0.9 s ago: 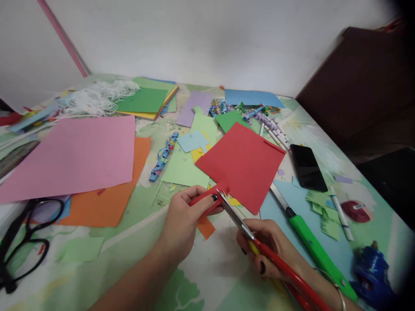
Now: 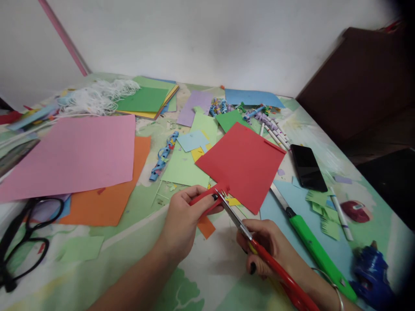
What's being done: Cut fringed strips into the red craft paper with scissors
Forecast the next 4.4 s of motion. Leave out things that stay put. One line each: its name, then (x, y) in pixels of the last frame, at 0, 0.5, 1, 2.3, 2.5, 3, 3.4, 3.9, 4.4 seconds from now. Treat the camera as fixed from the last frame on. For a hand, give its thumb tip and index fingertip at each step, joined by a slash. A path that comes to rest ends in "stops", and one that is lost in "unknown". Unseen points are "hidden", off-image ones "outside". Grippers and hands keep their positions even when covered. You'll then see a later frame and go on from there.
right hand: (245, 267)/(256, 256) (241, 265)/(255, 255) (258, 273)/(254, 256) (240, 266)/(254, 255) (241, 264)/(255, 255) (241, 265)/(255, 254) (248, 268)/(255, 255) (254, 269)/(254, 255) (247, 264)/(253, 255)

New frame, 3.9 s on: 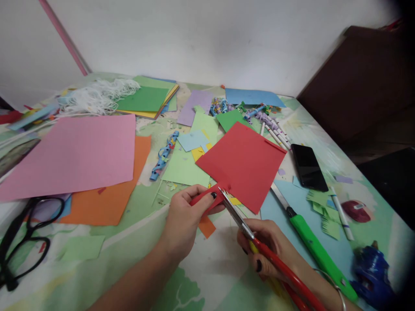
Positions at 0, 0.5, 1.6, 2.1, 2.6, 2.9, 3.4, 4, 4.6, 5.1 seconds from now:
right hand: (255, 268)/(254, 254) (248, 264)/(254, 254) (253, 266)/(256, 254) (250, 265)/(255, 255) (240, 261)/(255, 252) (252, 267)/(254, 254) (250, 266)/(254, 256) (239, 266)/(253, 255) (251, 268)/(254, 258) (240, 268)/(254, 256)

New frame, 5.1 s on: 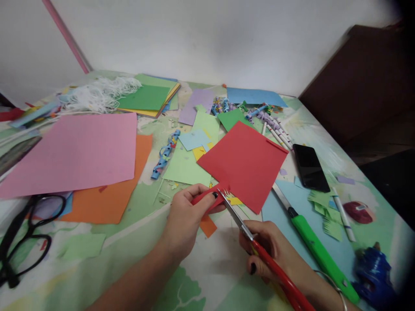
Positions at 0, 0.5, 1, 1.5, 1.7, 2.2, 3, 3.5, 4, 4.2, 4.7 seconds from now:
right hand: (242, 268)/(256, 256) (254, 269)/(255, 256) (250, 269)/(256, 257) (243, 267)/(255, 255) (241, 266)/(256, 256) (256, 269)/(254, 255) (241, 264)/(253, 254) (255, 271)/(254, 258) (248, 265)/(253, 257) (244, 266)/(254, 255) (247, 271)/(254, 255)

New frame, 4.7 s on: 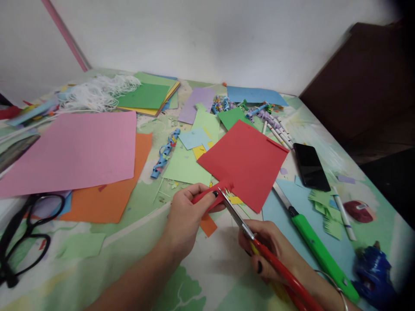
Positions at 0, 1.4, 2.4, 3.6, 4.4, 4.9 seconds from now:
right hand: (248, 270)/(255, 255) (257, 268)/(255, 256) (245, 265)/(255, 255) (253, 268)/(255, 257) (245, 268)/(255, 257) (256, 269)/(254, 257)

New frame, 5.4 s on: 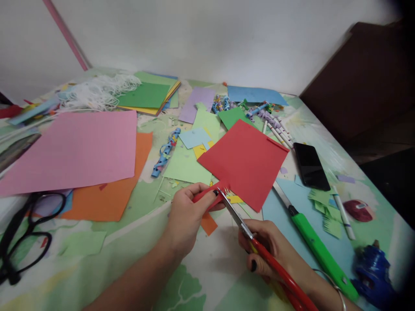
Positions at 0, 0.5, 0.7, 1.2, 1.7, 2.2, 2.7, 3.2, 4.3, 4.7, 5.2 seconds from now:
right hand: (246, 263)/(255, 254) (242, 264)/(254, 254) (252, 269)/(255, 255) (255, 266)/(255, 255) (242, 264)/(255, 255) (239, 266)/(256, 254) (239, 264)/(257, 253) (249, 266)/(253, 254) (246, 263)/(255, 254) (239, 263)/(255, 254) (253, 265)/(255, 254)

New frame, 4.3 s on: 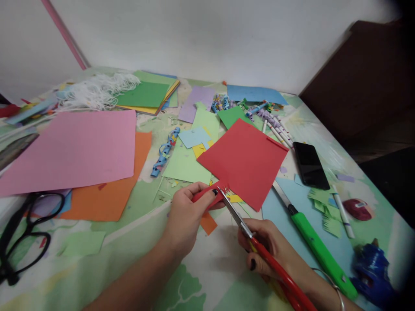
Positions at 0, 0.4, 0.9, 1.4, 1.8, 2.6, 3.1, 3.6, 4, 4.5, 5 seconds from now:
right hand: (245, 263)/(254, 253) (238, 262)/(255, 253) (252, 264)/(255, 253) (248, 262)/(253, 255) (240, 264)/(255, 255) (252, 265)/(254, 255) (244, 261)/(254, 254) (240, 262)/(254, 255) (254, 267)/(254, 256) (241, 262)/(253, 255) (238, 260)/(255, 252)

